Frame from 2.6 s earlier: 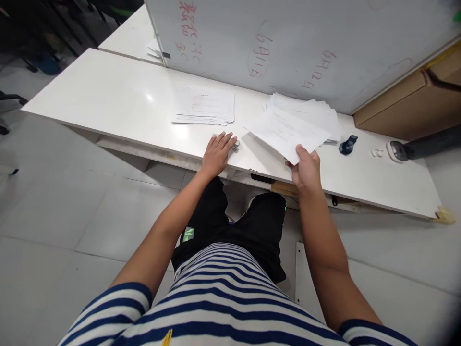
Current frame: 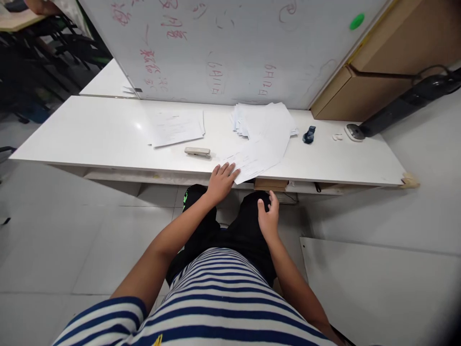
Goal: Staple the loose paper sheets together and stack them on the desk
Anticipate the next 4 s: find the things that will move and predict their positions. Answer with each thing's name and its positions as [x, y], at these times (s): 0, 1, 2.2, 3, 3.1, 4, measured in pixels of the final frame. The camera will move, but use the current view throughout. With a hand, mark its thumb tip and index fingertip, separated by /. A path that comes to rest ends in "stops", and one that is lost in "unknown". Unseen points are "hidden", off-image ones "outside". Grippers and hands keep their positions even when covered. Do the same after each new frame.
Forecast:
set of white printed sheets: [249, 161] [233, 192] [225, 153] [220, 157] [220, 157] [227, 170]
left hand: [230, 180]/[239, 171] [252, 200]/[249, 183] [183, 146]/[186, 163] [179, 134]/[180, 150] [181, 134]/[182, 150] [195, 140]/[195, 156]
right hand: [261, 200]/[269, 191] [253, 197]/[255, 202] [269, 189]/[266, 192] [263, 190]/[258, 191] [263, 186]/[257, 186] [253, 179]/[251, 184]

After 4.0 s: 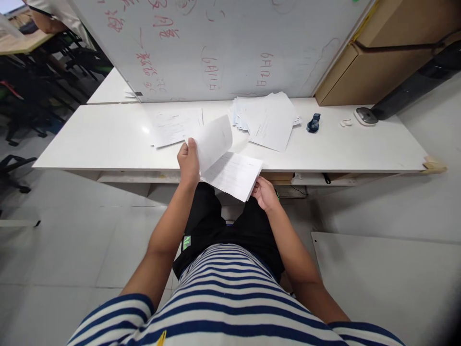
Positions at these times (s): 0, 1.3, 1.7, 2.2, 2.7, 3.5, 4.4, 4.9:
set of white printed sheets: [226, 165] [246, 172] [252, 139] [242, 151] [245, 171] [233, 169] [228, 169] [228, 169]
left hand: [191, 137]/[193, 154] [220, 173]/[215, 163] [226, 141]/[227, 140] [228, 150]/[227, 149] [206, 141]/[209, 137] [206, 137]/[211, 138] [207, 139]/[211, 143] [207, 140]/[211, 143]
right hand: [254, 173]/[253, 178] [268, 170]/[269, 164] [265, 143]/[269, 136] [255, 152]/[256, 150] [259, 176]/[261, 174] [246, 176]/[248, 176] [241, 175]/[243, 175] [241, 176]/[242, 175]

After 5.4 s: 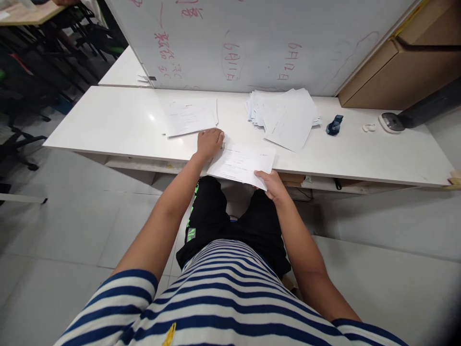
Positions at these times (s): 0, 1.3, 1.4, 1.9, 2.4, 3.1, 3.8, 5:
set of white printed sheets: [242, 164] [273, 178] [271, 180] [252, 129] [184, 114] [191, 116] stops
set of white printed sheets: [289, 120] [289, 120] [289, 120] [289, 120] [289, 120] [286, 123] [258, 153] [260, 160]
left hand: [221, 133]/[225, 137] [221, 134]/[224, 137] [221, 134]/[224, 137] [225, 139]/[224, 139] [226, 139]/[224, 141] [223, 137]/[223, 140] [222, 135]/[221, 141] [242, 173]/[247, 172]
right hand: [253, 172]/[254, 172] [287, 187]/[290, 182] [285, 186]/[288, 182] [265, 145]/[270, 143] [205, 118]/[206, 91] [274, 139]/[285, 132] [249, 165]/[251, 156] [295, 171]/[276, 174]

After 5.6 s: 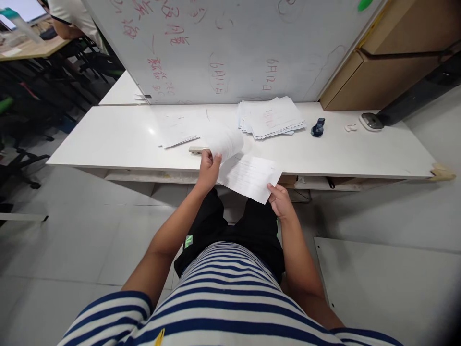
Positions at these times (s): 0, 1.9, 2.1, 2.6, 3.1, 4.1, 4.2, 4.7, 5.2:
set of white printed sheets: [241, 168] [254, 177] [250, 176] [242, 181] [247, 144] [247, 159] [251, 162] [235, 172] [230, 173]
left hand: [220, 153]/[216, 154] [246, 191]/[244, 177] [247, 194]/[248, 181] [225, 184]/[227, 185] [226, 154]/[226, 148] [218, 156]/[212, 146] [211, 147]/[206, 137] [208, 145]/[211, 142] [207, 144]/[210, 139]
right hand: [268, 183]/[264, 180] [285, 177]/[265, 174] [278, 176]/[263, 175] [261, 185]/[260, 181] [262, 152]/[263, 149] [261, 177]/[260, 178] [263, 180]/[262, 179] [251, 182]/[251, 183] [247, 181]/[247, 182]

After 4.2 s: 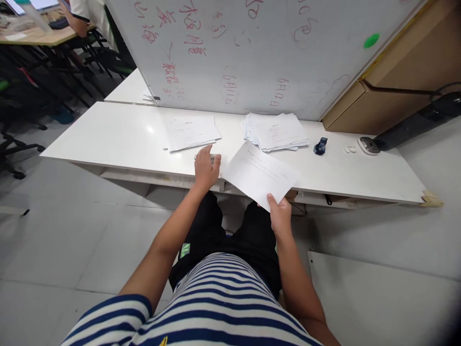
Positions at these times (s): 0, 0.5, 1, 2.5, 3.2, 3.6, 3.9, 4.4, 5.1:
set of white printed sheets: [259, 175] [243, 184] [238, 184] [238, 184] [238, 184] [238, 184] [239, 184] [240, 183] [255, 187]
left hand: [219, 155]/[214, 145] [214, 152]/[217, 149] [214, 152]/[216, 146] [215, 154]/[218, 150] stops
right hand: [268, 193]/[266, 192] [256, 193]/[255, 194] [252, 192]/[251, 193] [251, 193]/[251, 193] [251, 194]/[250, 193] [251, 195]/[249, 194] [251, 195]/[250, 194] [253, 193]/[252, 194] [270, 201]/[269, 197]

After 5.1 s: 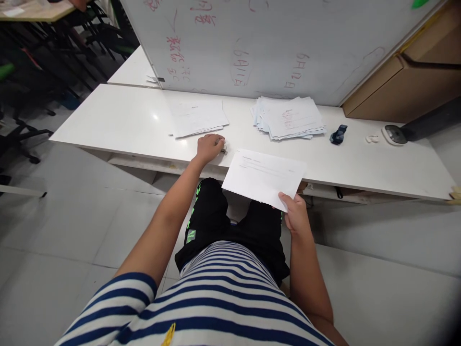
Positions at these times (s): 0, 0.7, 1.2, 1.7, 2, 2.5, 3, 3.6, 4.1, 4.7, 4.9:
set of white printed sheets: [264, 177] [263, 184] [249, 115] [198, 117] stops
white sheets with red marks: [294, 117] [294, 117] [294, 117] [294, 117] [287, 115] [275, 120] [261, 152] [268, 166] [267, 171] [275, 176] [272, 165]
left hand: [222, 141]/[225, 141] [222, 141]/[224, 143] [224, 140]/[223, 146] [233, 155]/[224, 148] [231, 151]/[224, 147] [230, 150]/[222, 147] [230, 149]/[222, 144] [256, 176]/[257, 153] [268, 192]/[269, 171] [258, 170]/[253, 173] [244, 151]/[240, 157]
right hand: [279, 192]/[278, 188] [280, 195]/[280, 190] [259, 130]/[262, 129] unknown

